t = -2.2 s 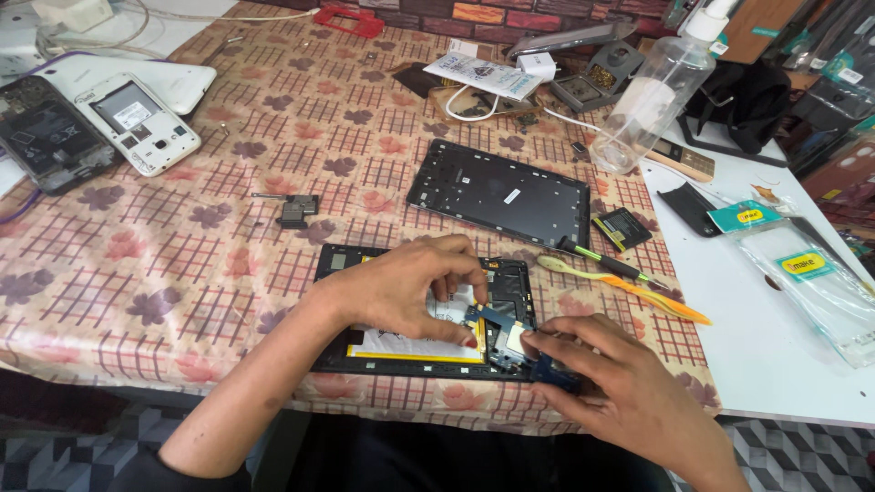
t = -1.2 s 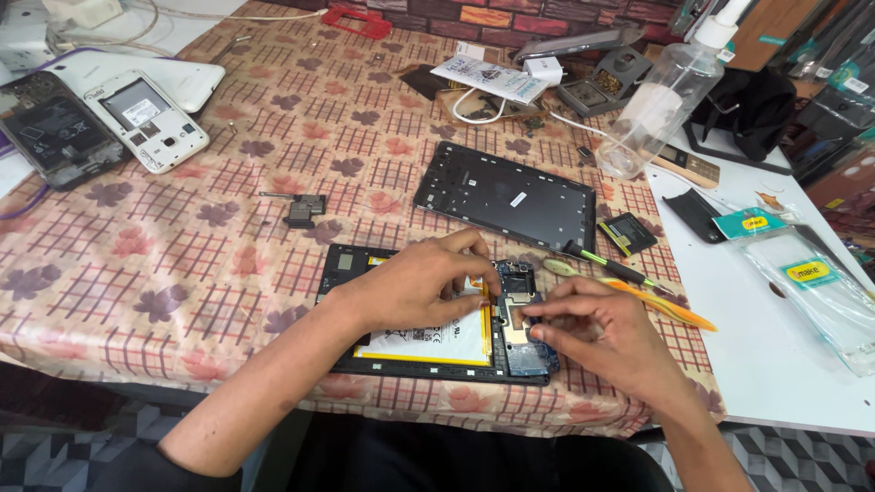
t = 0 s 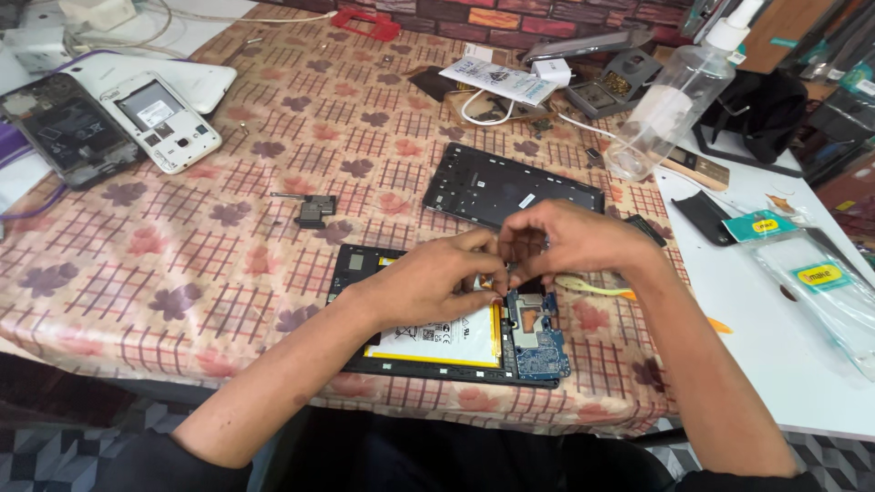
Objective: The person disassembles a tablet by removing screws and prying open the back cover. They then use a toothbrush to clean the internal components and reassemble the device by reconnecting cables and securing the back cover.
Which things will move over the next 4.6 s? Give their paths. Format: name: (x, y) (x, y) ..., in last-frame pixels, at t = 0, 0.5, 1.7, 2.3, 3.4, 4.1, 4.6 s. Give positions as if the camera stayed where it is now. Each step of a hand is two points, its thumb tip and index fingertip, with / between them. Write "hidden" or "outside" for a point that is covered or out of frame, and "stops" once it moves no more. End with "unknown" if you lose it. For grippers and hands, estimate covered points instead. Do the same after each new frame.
opened tablet with white battery: (440, 325) (440, 325) (449, 309) stops
left hand: (491, 307)/(498, 293) (494, 297)/(507, 285) (496, 287)/(504, 276) (485, 286)/(502, 292) (483, 284)/(499, 286) (490, 298)/(504, 295) (493, 295)/(504, 289)
right hand: (514, 283)/(508, 266) (519, 273)/(511, 266) (516, 263)/(509, 240) (517, 266)/(505, 239) (518, 302)/(522, 284) (536, 304)/(515, 256) (523, 295)/(509, 261)

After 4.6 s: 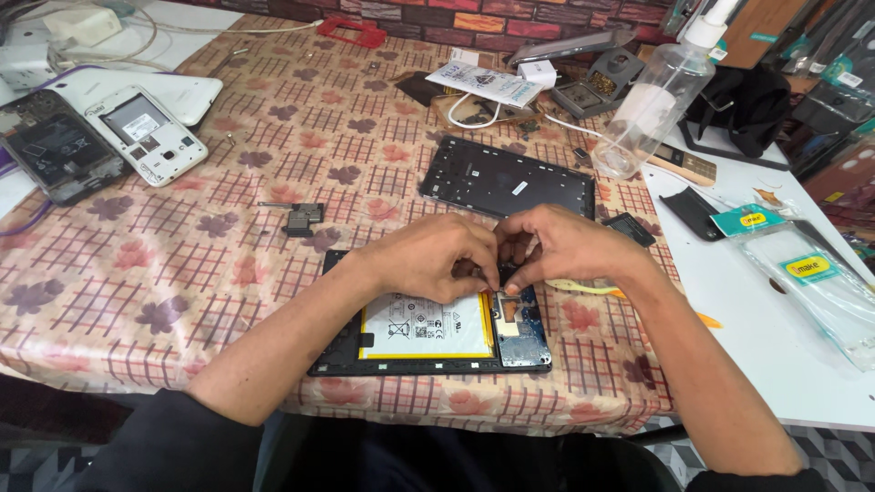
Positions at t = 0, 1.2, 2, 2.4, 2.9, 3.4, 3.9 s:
opened tablet with white battery: (431, 314) (434, 330) (430, 330) (430, 319) (435, 329) (434, 335) (432, 337)

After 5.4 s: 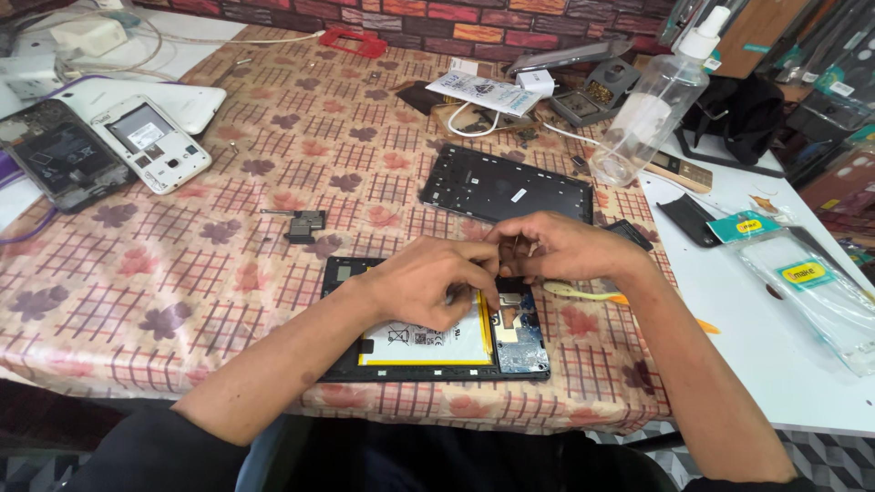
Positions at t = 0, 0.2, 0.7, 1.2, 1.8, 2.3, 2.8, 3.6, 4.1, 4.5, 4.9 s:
opened tablet with white battery: (431, 333) (436, 327) (436, 317) stops
small black speaker module: (305, 224) (305, 224) (305, 224) (305, 224) (305, 224) (305, 224) (305, 224) (305, 224) (305, 224) (305, 224) (352, 224)
left hand: (457, 303)/(489, 306) (466, 291)/(499, 288) (475, 273)/(486, 263) (470, 285)/(488, 271) (468, 284)/(486, 279) (491, 309)/(483, 285) (475, 289)/(482, 279) (477, 287)/(478, 276) (447, 220)/(454, 210) (398, 200)/(399, 193) (334, 220)/(302, 189)
right hand: (506, 277)/(489, 260) (511, 272)/(495, 256) (555, 285)/(551, 266) (521, 272)/(506, 252) (566, 237)/(547, 212) (532, 276)/(512, 254) (566, 219)/(552, 205) (615, 217)/(607, 200) (646, 224)/(642, 218) (734, 208)/(754, 197) (680, 216)/(700, 195)

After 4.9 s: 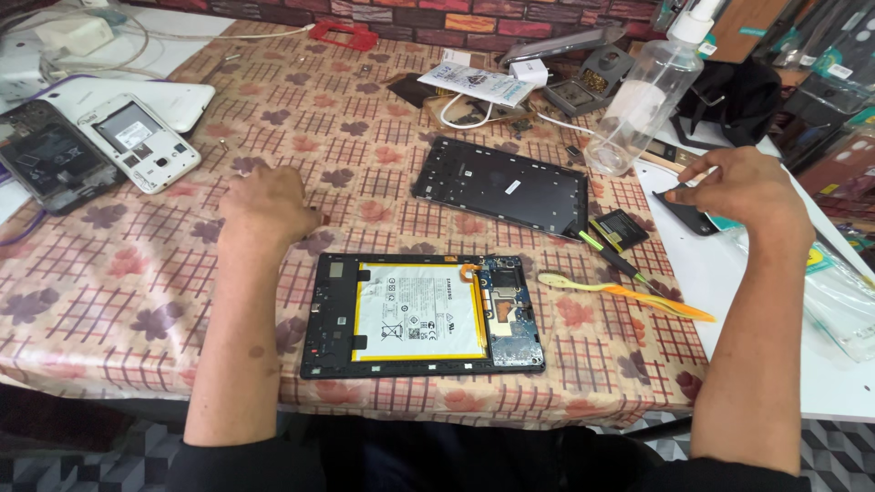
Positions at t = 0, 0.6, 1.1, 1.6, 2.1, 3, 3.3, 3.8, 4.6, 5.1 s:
small black speaker module: (339, 223) (406, 221) (459, 220) (466, 228) (467, 241) (471, 233) (476, 252) (497, 272) (496, 279) (498, 283)
left hand: (322, 220)/(289, 189) (313, 160)/(313, 143) (442, 202)/(450, 181) (467, 236)/(478, 181) (461, 230)/(471, 216) (450, 237)/(451, 213) (466, 271)/(465, 246) (455, 238)/(457, 227) (466, 266)/(475, 255) (464, 251)/(475, 248)
right hand: (672, 206)/(691, 184) (601, 177)/(609, 164) (486, 233)/(466, 194) (477, 224)/(469, 207) (474, 235)/(467, 224) (484, 243)/(470, 221) (479, 255)/(468, 221) (509, 277)/(493, 247) (506, 281)/(498, 267) (505, 278)/(499, 268)

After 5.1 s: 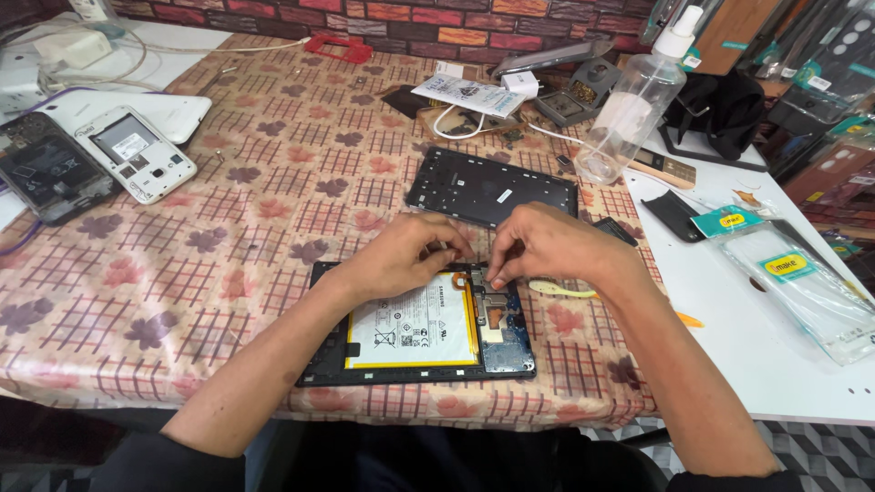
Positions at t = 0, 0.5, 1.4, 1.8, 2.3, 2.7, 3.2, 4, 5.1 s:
opened tablet with white battery: (414, 321) (414, 321) (414, 321) (414, 321) (414, 321) (409, 320) (330, 332) (299, 259) (399, 259)
blue circuit board: (500, 320) (500, 320) (500, 320) (500, 320) (500, 320) (500, 320) (385, 388) (228, 294) (318, 231)
small black speaker module: (491, 290) (491, 288) (492, 283) (492, 283) (492, 283) (492, 283) (409, 369) (238, 317) hidden
green and black screwdriver: (607, 268) (607, 268) (607, 268) (600, 263) (603, 205) (596, 193) (598, 193) (591, 195) (516, 207)
left hand: (457, 259)/(468, 256) (476, 299)/(474, 278) (477, 239)/(473, 228) (403, 207)/(425, 197) (490, 297)/(471, 270) (546, 396)/(508, 332) (342, 422)/(353, 419) (262, 333)/(201, 290) (426, 309)/(425, 205)
right hand: (498, 285)/(491, 275) (504, 283)/(494, 272) (547, 235)/(572, 222) (596, 276)/(599, 252) (600, 217)/(599, 176) (597, 216)/(598, 174) (595, 217)/(595, 174) (591, 220)/(589, 173) (516, 221)/(507, 170)

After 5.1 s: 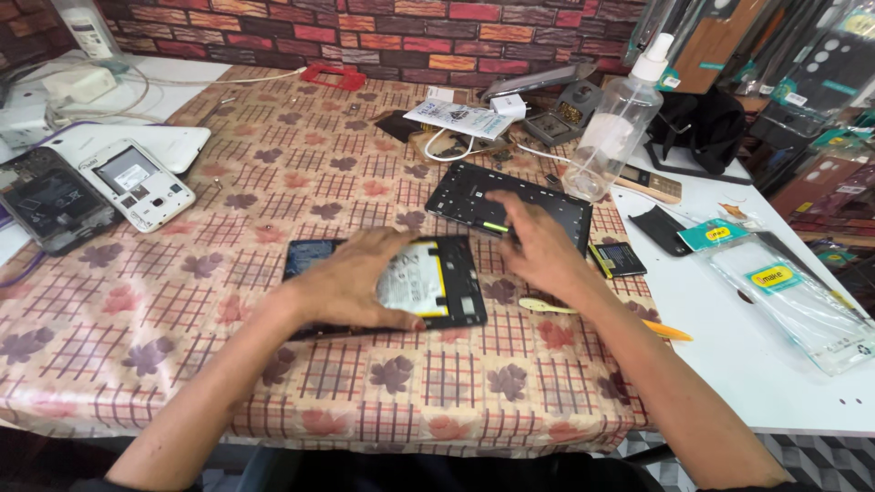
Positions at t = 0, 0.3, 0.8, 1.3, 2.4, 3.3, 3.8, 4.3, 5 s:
opened tablet with white battery: (390, 283) (399, 317) (419, 334) (411, 340) stops
blue circuit board: (309, 258) (316, 285) (326, 302) stops
green and black screwdriver: (500, 230) (494, 241) (501, 264) (495, 257) (496, 219) (481, 230) (493, 224) stops
left hand: (416, 331)/(414, 229) (425, 376)/(426, 267) (443, 399)/(444, 275) (447, 270)/(459, 266) (447, 281)/(445, 277) (452, 280)/(450, 275) (463, 284)/(462, 278) stops
right hand: (504, 242)/(492, 193) (497, 254)/(481, 209) (516, 281)/(484, 258) (506, 275)/(483, 241) (481, 244)/(508, 177) (472, 251)/(487, 190) (485, 242)/(510, 186) (490, 246)/(513, 188) (493, 235)/(511, 187)

